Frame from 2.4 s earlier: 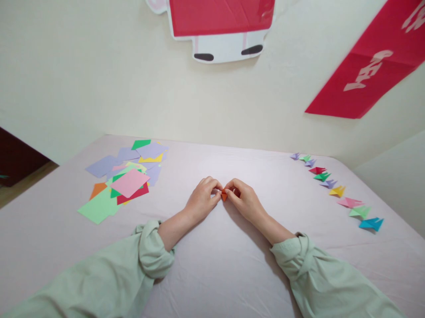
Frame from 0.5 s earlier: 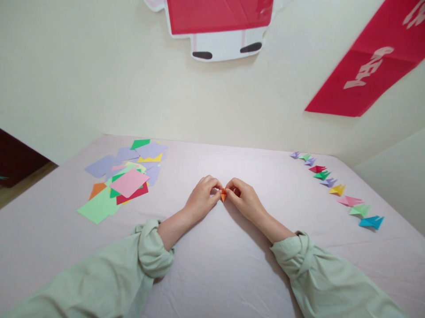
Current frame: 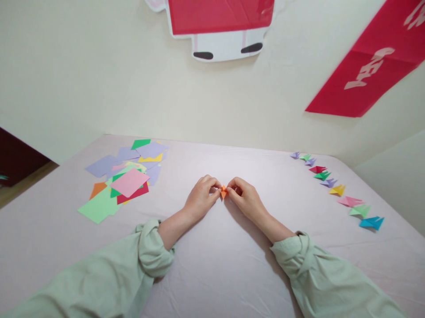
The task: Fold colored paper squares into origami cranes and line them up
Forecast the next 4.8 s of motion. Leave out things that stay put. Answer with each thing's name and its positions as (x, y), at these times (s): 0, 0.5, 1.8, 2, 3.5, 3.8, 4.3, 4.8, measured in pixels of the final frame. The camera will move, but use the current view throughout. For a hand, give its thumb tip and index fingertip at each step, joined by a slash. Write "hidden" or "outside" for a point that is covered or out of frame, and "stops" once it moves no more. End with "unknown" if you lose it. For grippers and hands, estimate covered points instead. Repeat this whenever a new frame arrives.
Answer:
orange origami crane: (223, 193) (222, 190) (223, 192) (222, 192) (220, 190) (221, 191) (221, 193) (265, 186)
left hand: (218, 191)/(221, 191) (217, 190)/(220, 191) (219, 192)/(221, 193) (218, 192)/(220, 193) (221, 193)/(224, 190) (213, 190)/(221, 184) (209, 189)/(218, 182) (210, 187)/(218, 182)
right hand: (230, 190)/(229, 193) (231, 191)/(230, 192) (227, 193)/(226, 194) (227, 193)/(226, 194) (228, 193)/(226, 193) (230, 192)/(228, 192) (226, 191)/(224, 192) (270, 185)/(269, 188)

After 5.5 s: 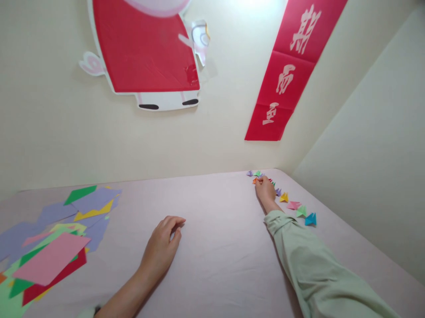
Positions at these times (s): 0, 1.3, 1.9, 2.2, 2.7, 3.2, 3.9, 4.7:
pink paper square: (52, 258) (52, 258) (52, 258) (52, 258) (52, 258) (52, 258) (62, 254) (103, 239)
left hand: (178, 229)/(185, 224) (180, 229)/(185, 225) (180, 229)/(185, 226) (180, 229)/(186, 226) (181, 229)/(187, 228) (179, 237)/(187, 237) (65, 267)/(63, 253) (115, 247)/(130, 228)
right hand: (259, 181)/(258, 181) (260, 184)/(259, 183) (258, 184)/(253, 182) (257, 186)/(254, 186) (232, 205)/(233, 210) (198, 239)/(197, 242) (197, 240)/(193, 243) (197, 237)/(193, 239)

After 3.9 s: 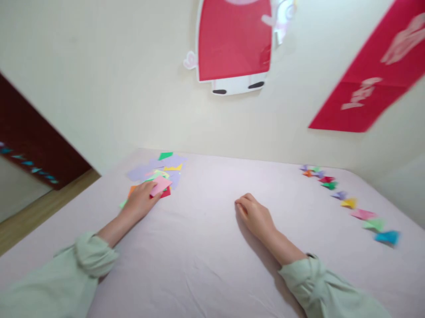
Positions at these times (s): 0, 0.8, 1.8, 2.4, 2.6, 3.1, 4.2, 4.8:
pink paper square: (160, 185) (187, 179) (231, 201) (231, 205) (228, 204) (226, 197) (229, 206) (229, 206)
left hand: (159, 193)/(157, 186) (188, 188)/(196, 181) (225, 205)/(231, 205) (224, 198)/(222, 207) (222, 196)/(219, 205) (220, 196)/(218, 205) (227, 207)/(231, 207) (227, 206)/(230, 208)

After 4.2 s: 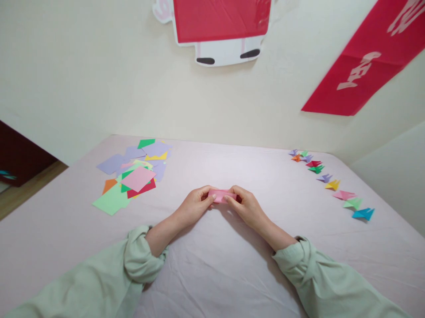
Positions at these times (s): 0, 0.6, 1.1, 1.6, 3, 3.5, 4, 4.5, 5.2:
left hand: (218, 197)/(222, 196) (218, 196)/(222, 197) (219, 193)/(224, 195) (217, 191)/(222, 193) (217, 191)/(220, 193) (212, 192)/(209, 199) (212, 194)/(212, 191) (215, 210)/(219, 202) (214, 219)/(215, 205)
right hand: (227, 197)/(231, 203) (226, 198)/(230, 203) (227, 196)/(230, 201) (230, 192)/(235, 193) (231, 191)/(232, 196) (231, 193)/(230, 196) (231, 193)/(229, 191) (229, 207)/(224, 201) (238, 214)/(231, 207)

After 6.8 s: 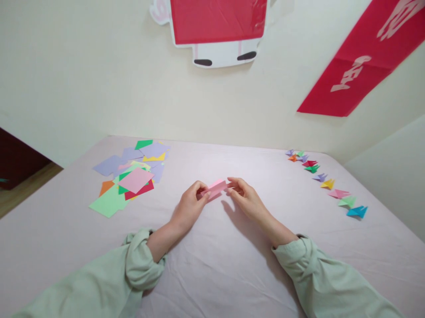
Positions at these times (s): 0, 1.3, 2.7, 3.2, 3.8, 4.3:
pink paper square: (216, 189) (216, 191) (219, 194) (220, 195) (217, 199) (217, 200)
left hand: (209, 194)/(209, 194) (213, 189)/(215, 195) (217, 194)/(216, 204) (217, 194)/(218, 202) stops
right hand: (228, 191)/(226, 181) (222, 197)/(221, 199) (225, 192)/(229, 199) (225, 191)/(225, 194) (223, 196)/(222, 202) (222, 196)/(222, 202)

